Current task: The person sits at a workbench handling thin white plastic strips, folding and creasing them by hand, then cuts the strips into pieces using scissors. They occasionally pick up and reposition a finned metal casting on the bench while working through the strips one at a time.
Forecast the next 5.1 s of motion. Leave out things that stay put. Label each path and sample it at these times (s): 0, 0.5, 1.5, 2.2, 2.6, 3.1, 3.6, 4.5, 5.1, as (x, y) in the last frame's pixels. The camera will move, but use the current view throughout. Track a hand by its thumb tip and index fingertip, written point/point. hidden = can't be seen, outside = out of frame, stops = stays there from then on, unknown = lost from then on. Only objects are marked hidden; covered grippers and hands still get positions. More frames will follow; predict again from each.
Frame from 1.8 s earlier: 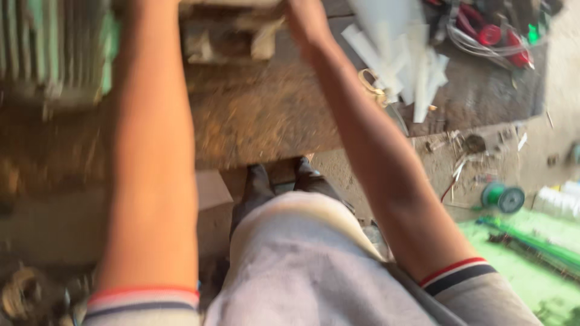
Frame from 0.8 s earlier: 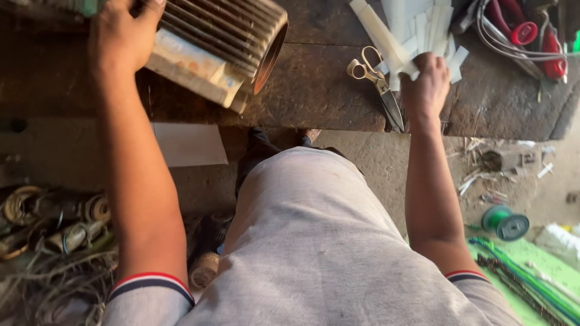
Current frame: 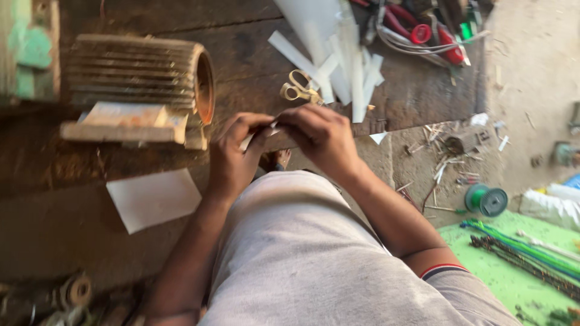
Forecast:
brass-handled scissors: (308, 93) (308, 93) (308, 93) (308, 93) (308, 93) (308, 93) (307, 96) (297, 114) (321, 116)
white plastic strip: (270, 129) (251, 134) (242, 151) (253, 152) (263, 159) (261, 155) (239, 107) (254, 103) (296, 127)
left hand: (269, 128)/(268, 118) (249, 130)/(248, 125) (245, 158)/(233, 138) (254, 150)/(252, 143) (255, 150)/(254, 144) (264, 140)/(263, 136) (287, 104)/(286, 103) (282, 132)/(285, 123) (291, 176)/(290, 172)
right hand: (281, 127)/(279, 116) (256, 140)/(258, 130) (250, 151)/(251, 140) (262, 164)/(260, 152) (263, 152)/(271, 151) (279, 149)/(279, 141) (303, 104)/(310, 84) (305, 115)/(302, 107) (295, 110)/(296, 103)

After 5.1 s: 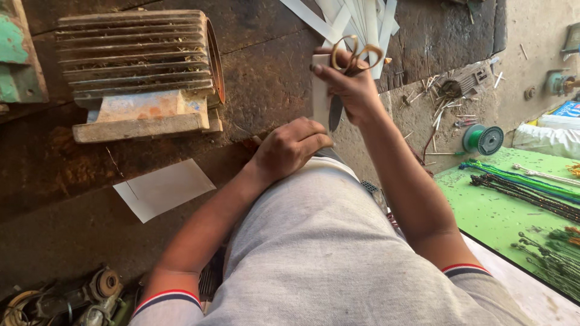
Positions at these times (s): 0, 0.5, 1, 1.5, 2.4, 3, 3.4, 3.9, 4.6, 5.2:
finned metal motor casing: (140, 71) (140, 71) (140, 71) (140, 71) (140, 71) (140, 71) (182, 75) (186, 82) (189, 85) (191, 77)
brass-handled scissors: (348, 74) (358, 82) (369, 74) (327, 60) (324, 53) (340, 63) stops
white plastic strip: (320, 91) (321, 97) (329, 92) (260, 57) (263, 63) (293, 57) (236, 62) (272, 73) (224, 65) hidden
left hand: (325, 143)/(324, 139) (318, 86)/(312, 78) (332, 77)/(326, 71) (311, 69)/(307, 65) (302, 86)/(306, 78) (277, 51)/(279, 44) (179, 68)/(174, 68) (174, 74)/(167, 81) (172, 75)/(171, 89) (174, 69)/(171, 75)
right hand: (318, 71)/(316, 64) (323, 80)/(333, 74) (333, 75)/(342, 68) (322, 61)/(329, 57) (317, 57)/(326, 51) (291, 66)/(288, 41) (230, 66)/(224, 51) (212, 67)/(205, 54) (223, 74)/(219, 48) (213, 67)/(209, 58)

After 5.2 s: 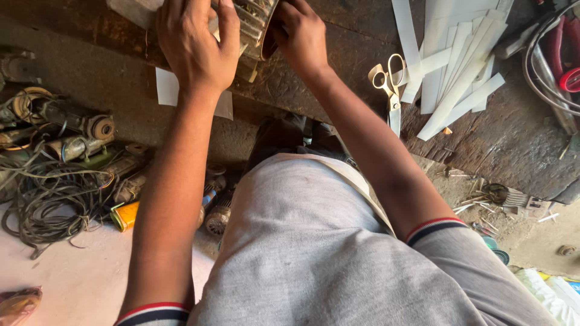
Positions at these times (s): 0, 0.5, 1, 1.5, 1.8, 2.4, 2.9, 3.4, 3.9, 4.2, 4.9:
finned metal motor casing: (243, 20) outside stops
white plastic strip: hidden hidden hidden hidden hidden hidden hidden hidden (405, 42) (402, 40) (332, 120)
right hand: (275, 23)/(277, 12) (274, 24)/(277, 13) (290, 29)/(285, 21) outside outside/(354, 0) outside/(360, 0) outside (331, 44)/(326, 46) (404, 37)/(428, 25) (402, 54)/(419, 42) (359, 118)/(363, 107)

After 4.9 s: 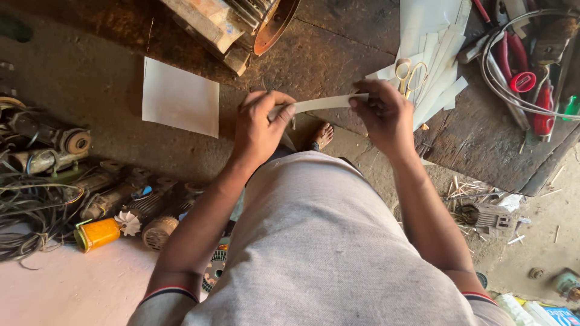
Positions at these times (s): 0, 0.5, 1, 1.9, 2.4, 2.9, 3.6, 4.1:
white plastic strip: (326, 102) (339, 111) (351, 114) (334, 105) (317, 103) (314, 105) (303, 120) (353, 79)
left hand: (297, 110)/(292, 104) (334, 109)/(336, 99) (342, 114)/(342, 106) (335, 114)/(335, 92) (315, 110)/(321, 92) (314, 102)/(314, 93) (318, 107)/(319, 96) (347, 75)/(349, 75)
right hand: (350, 100)/(353, 90) (348, 119)/(348, 110) (353, 121)/(357, 118) (344, 109)/(349, 103) (340, 106)/(346, 99) (316, 116)/(318, 105) (327, 113)/(331, 108) (362, 96)/(376, 85)

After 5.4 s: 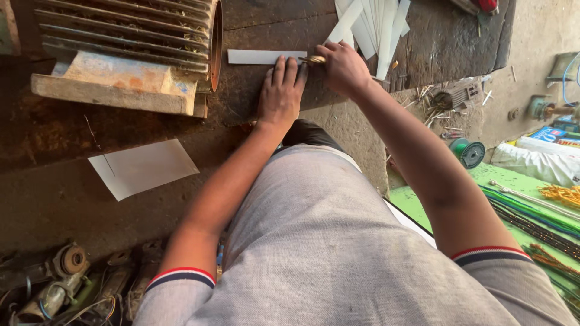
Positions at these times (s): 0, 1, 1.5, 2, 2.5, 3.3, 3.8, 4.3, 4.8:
brass-handled scissors: (322, 62) (339, 77) (327, 55) (318, 71) (320, 67) (337, 30) (348, 38) stops
white plastic strip: (266, 57) (314, 104) (256, 61) (271, 64) (270, 64) (255, 80) (278, 76) (232, 51) (271, 63)
left hand: (297, 85)/(304, 66) (304, 65)/(294, 65) (306, 61)/(303, 64) (297, 95)/(304, 73) (302, 86)/(304, 77) (308, 59)/(311, 53) (249, 78)/(247, 71) (233, 115)/(226, 109) (228, 119)/(222, 115)
right hand: (318, 63)/(318, 50) (310, 75)/(315, 58) (318, 56)/(327, 46) (318, 72)/(321, 65) (325, 66)/(321, 55) (331, 40)/(337, 20) (268, 92)/(259, 64) (218, 51)/(213, 35) (209, 50)/(205, 33)

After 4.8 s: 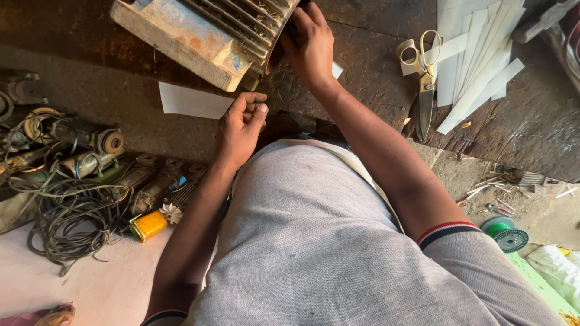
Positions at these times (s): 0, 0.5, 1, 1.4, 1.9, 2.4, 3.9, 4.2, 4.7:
brass-handled scissors: (426, 80) (426, 80) (426, 80) (426, 80) (426, 80) (426, 80) (408, 63) (432, 86) (432, 86)
white plastic strip: (335, 69) (287, 28) hidden hidden hidden hidden hidden hidden hidden
white plastic strip: (476, 89) (476, 89) (476, 89) (476, 89) (476, 89) hidden hidden (470, 104) (430, 109)
left hand: (266, 106)/(264, 98) (258, 108)/(258, 101) (253, 109)/(253, 102) (250, 106)/(251, 99) (195, 82)/(198, 77) outside outside (110, 40)/(118, 41) (366, 142)/(369, 127)
right hand: (282, 30)/(285, 13) (287, 40)/(293, 31) (284, 31)/(287, 25) (285, 32)/(289, 23) (298, 38)/(294, 21) (360, 60)/(356, 59) (406, 60)/(411, 48) (449, 132)/(471, 110) (450, 134)/(451, 126)

